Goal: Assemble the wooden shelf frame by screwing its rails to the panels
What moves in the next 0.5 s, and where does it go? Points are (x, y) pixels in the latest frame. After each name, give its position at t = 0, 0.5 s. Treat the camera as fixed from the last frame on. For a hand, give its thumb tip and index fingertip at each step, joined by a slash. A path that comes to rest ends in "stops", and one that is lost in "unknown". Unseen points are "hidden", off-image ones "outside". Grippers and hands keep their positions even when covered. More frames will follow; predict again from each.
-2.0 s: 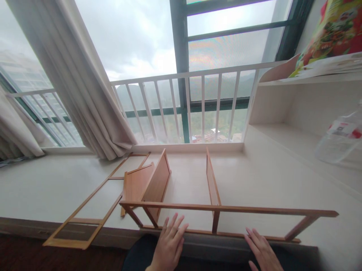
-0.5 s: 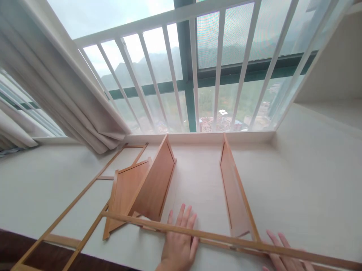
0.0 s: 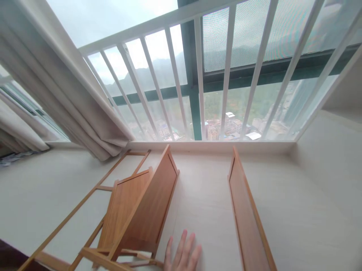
left hand: (197, 257)/(199, 248) outside/(203, 251)

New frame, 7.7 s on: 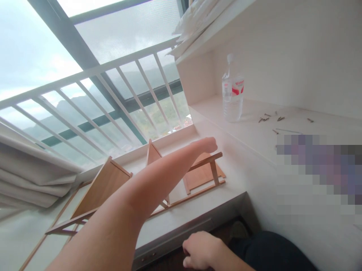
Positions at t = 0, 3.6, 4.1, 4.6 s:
metal hex key: (288, 131) hidden hidden (237, 164)

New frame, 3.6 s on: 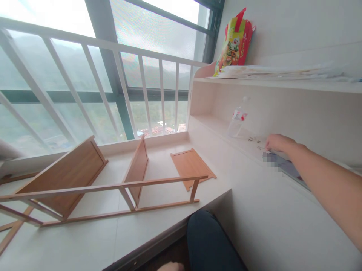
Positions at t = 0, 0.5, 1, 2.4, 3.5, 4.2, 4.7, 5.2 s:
wooden shelf panel: (192, 166) (192, 166) (192, 166) (194, 167) (190, 161) (182, 163) (191, 159) (196, 159)

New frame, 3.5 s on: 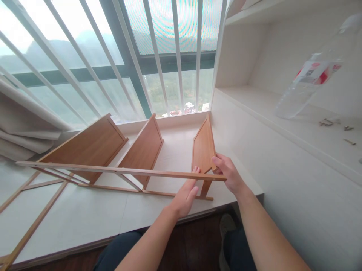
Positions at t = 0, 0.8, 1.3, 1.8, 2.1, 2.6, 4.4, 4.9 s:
wooden shelf panel: (204, 149) (191, 150) (204, 147) (212, 148) (216, 148) (211, 150) stops
small metal screw: (350, 142) (350, 142) (350, 142) (350, 142) (350, 142) (350, 142) (330, 124) hidden
left hand: (198, 187)/(199, 169) (208, 191)/(205, 171) (211, 190)/(206, 169) (217, 192)/(211, 173) (219, 193)/(215, 177) (215, 188)/(212, 183) (211, 185)/(212, 182) (211, 187)/(213, 188)
right hand: (210, 157)/(209, 163) (206, 159)/(204, 168) (206, 165)/(208, 173) (214, 163)/(215, 173) (219, 162)/(217, 174) (214, 165)/(214, 178) (333, 122)/(330, 125) unknown

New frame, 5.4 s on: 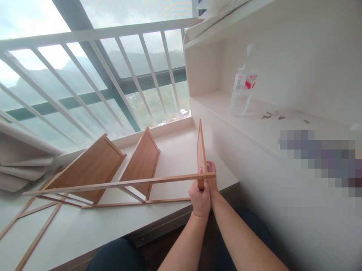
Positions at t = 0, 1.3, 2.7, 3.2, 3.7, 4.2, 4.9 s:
wooden shelf panel: (201, 151) (199, 150) (199, 142) stops
left hand: (204, 180)/(203, 172) (202, 217)/(208, 217) (209, 159)/(209, 165) stops

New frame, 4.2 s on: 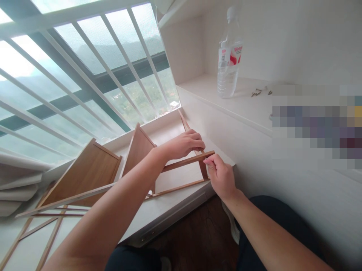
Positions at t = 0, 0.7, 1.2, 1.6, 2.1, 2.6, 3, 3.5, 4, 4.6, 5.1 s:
left hand: (202, 149)/(201, 154) (202, 148)/(204, 154) (205, 149)/(204, 154) (203, 148)/(204, 154) (203, 150)/(204, 156) (205, 155)/(205, 155) stops
right hand: (207, 160)/(207, 166) (206, 159)/(206, 165) (205, 158)/(205, 166) (204, 160)/(206, 167) (206, 160)/(206, 166) (206, 159)/(206, 168) (206, 161)/(208, 169) (213, 163)/(210, 168) (219, 169)/(211, 164) (222, 167)/(218, 167) (218, 173)/(216, 170)

